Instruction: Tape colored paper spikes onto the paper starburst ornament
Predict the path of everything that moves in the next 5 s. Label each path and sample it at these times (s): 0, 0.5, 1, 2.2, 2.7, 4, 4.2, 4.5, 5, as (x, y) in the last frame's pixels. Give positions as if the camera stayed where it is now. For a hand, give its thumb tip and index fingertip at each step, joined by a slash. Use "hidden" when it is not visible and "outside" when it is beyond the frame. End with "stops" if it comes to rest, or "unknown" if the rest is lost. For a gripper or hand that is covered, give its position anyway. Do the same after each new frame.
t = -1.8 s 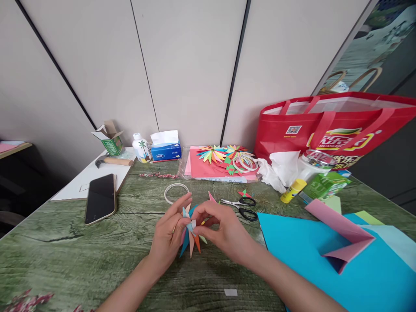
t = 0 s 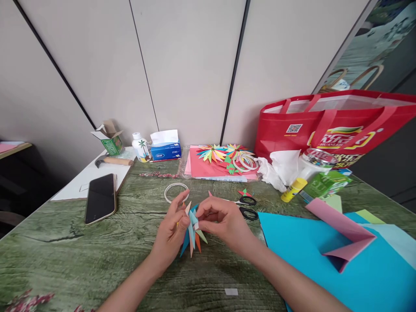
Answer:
light blue paper spike: (192, 222) (193, 225) (193, 228) (227, 228) (215, 243) stops
green paper spike: (218, 214) (218, 214) (218, 214) (218, 214) (218, 214) (218, 214) (217, 212) (217, 210) (196, 216)
small white tape piece: hidden hidden hidden (206, 207) (209, 212) (217, 181) (216, 181) (217, 181) (209, 176)
left hand: (189, 217)/(194, 229) (189, 218)/(196, 228) (189, 221)/(193, 234) (172, 201)/(195, 203) (171, 199)/(195, 199) (179, 201)/(188, 194) (184, 205)/(178, 189) (189, 208)/(178, 190) (198, 220)/(182, 194)
right hand: (195, 227)/(198, 221) (195, 225)/(194, 220) (193, 226)/(193, 222) (222, 224)/(220, 224) (216, 208)/(214, 213) (217, 196)/(214, 186) (214, 210)/(218, 186) (218, 213)/(219, 185) (197, 218)/(209, 181)

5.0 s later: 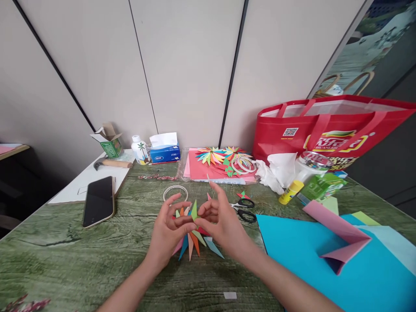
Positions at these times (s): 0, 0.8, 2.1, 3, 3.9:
green paper spike: (195, 218) (226, 234) (196, 223) stops
small white tape piece: (208, 179) hidden (203, 184) (200, 222) (199, 225)
left hand: (197, 223)/(181, 197) (186, 210)/(174, 191) (197, 225)/(185, 198) (197, 220)/(182, 194) (199, 222)/(182, 194)
right hand: (196, 220)/(208, 184) (218, 217)/(212, 190) (199, 209)/(205, 190) (205, 218)/(207, 224) (203, 219)/(207, 227)

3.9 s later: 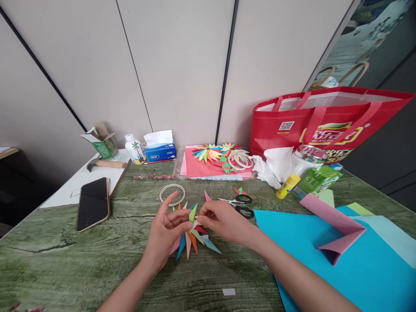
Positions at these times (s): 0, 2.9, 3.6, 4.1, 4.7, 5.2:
green paper spike: (194, 222) (196, 243) (198, 246) (199, 246) (216, 226) (231, 248)
small white tape piece: hidden (185, 239) (187, 246) (185, 246) (192, 220) (197, 203)
left hand: (194, 222)/(177, 193) (180, 274)/(186, 243) (173, 290)/(189, 256) (167, 301)/(188, 258) (186, 237)/(167, 202) (183, 214)/(180, 191)
right hand: (199, 218)/(203, 226) (200, 231)/(183, 214) (192, 238)/(188, 231) (189, 240)/(195, 238) (214, 219)/(211, 220) (199, 218)/(196, 214)

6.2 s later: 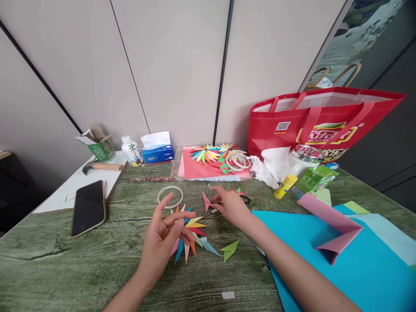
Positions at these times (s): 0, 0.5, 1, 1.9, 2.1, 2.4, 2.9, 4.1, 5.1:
pink paper spike: (207, 202) (206, 203) (202, 202) (178, 220) (177, 220) (179, 227) (186, 232) (191, 229) (194, 228)
small white tape piece: (209, 186) (208, 185) (210, 183) (188, 211) (190, 208) (190, 214) (191, 213) (190, 230) hidden
left hand: (184, 219)/(172, 195) (188, 220)/(180, 203) (187, 220)/(180, 205) (182, 217)/(168, 200) (181, 216)/(169, 198) (183, 216)/(172, 195) (191, 219)/(182, 203) stops
right hand: (216, 206)/(210, 192) (210, 206)/(207, 191) (207, 204)/(208, 188) (193, 217)/(194, 224) (193, 214)/(196, 221) (196, 213)/(199, 225) (193, 226)/(194, 224) (199, 229)/(199, 228) (197, 229)/(200, 228)

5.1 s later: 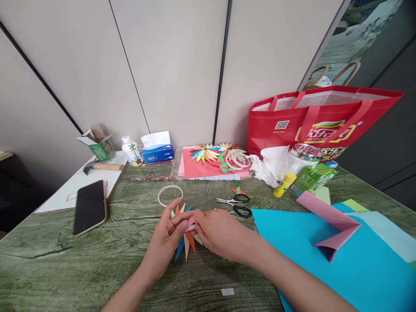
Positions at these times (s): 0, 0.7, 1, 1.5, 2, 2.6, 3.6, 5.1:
pink paper spike: (191, 224) (191, 224) (189, 223) (189, 222) (187, 215) (187, 212) (187, 225) (187, 220)
left hand: (189, 219)/(181, 200) (196, 225)/(182, 199) (195, 223)/(181, 198) (192, 221)/(177, 196) (185, 218)/(166, 193) (188, 220)/(172, 193) (187, 217)/(181, 203) (189, 222)/(175, 198)
right hand: (197, 226)/(199, 226) (198, 226)/(198, 225) (196, 226)/(197, 226) (194, 225)/(198, 225) (196, 219)/(200, 220) (192, 218)/(188, 218) (192, 224)/(190, 221) (192, 214)/(189, 217)

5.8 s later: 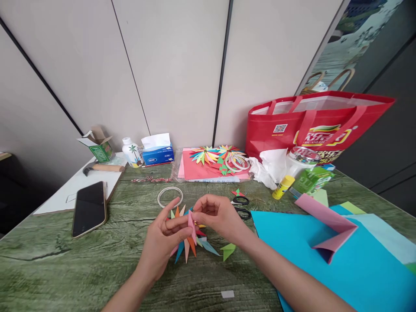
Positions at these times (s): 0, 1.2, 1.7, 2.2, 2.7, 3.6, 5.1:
pink paper spike: (192, 225) (188, 222) (181, 215) (180, 218) (182, 217) (187, 216) (190, 216)
left hand: (194, 227)/(178, 199) (187, 220)/(178, 200) (186, 219)/(172, 197) (187, 222)/(171, 199) (185, 220)/(170, 199) (191, 224)/(175, 201) (194, 225)/(177, 202)
right hand: (190, 216)/(196, 215) (196, 219)/(185, 213) (188, 222)/(188, 221) (188, 227)/(189, 228) (190, 223)/(189, 223) (193, 221)/(190, 229) (195, 224)/(194, 234)

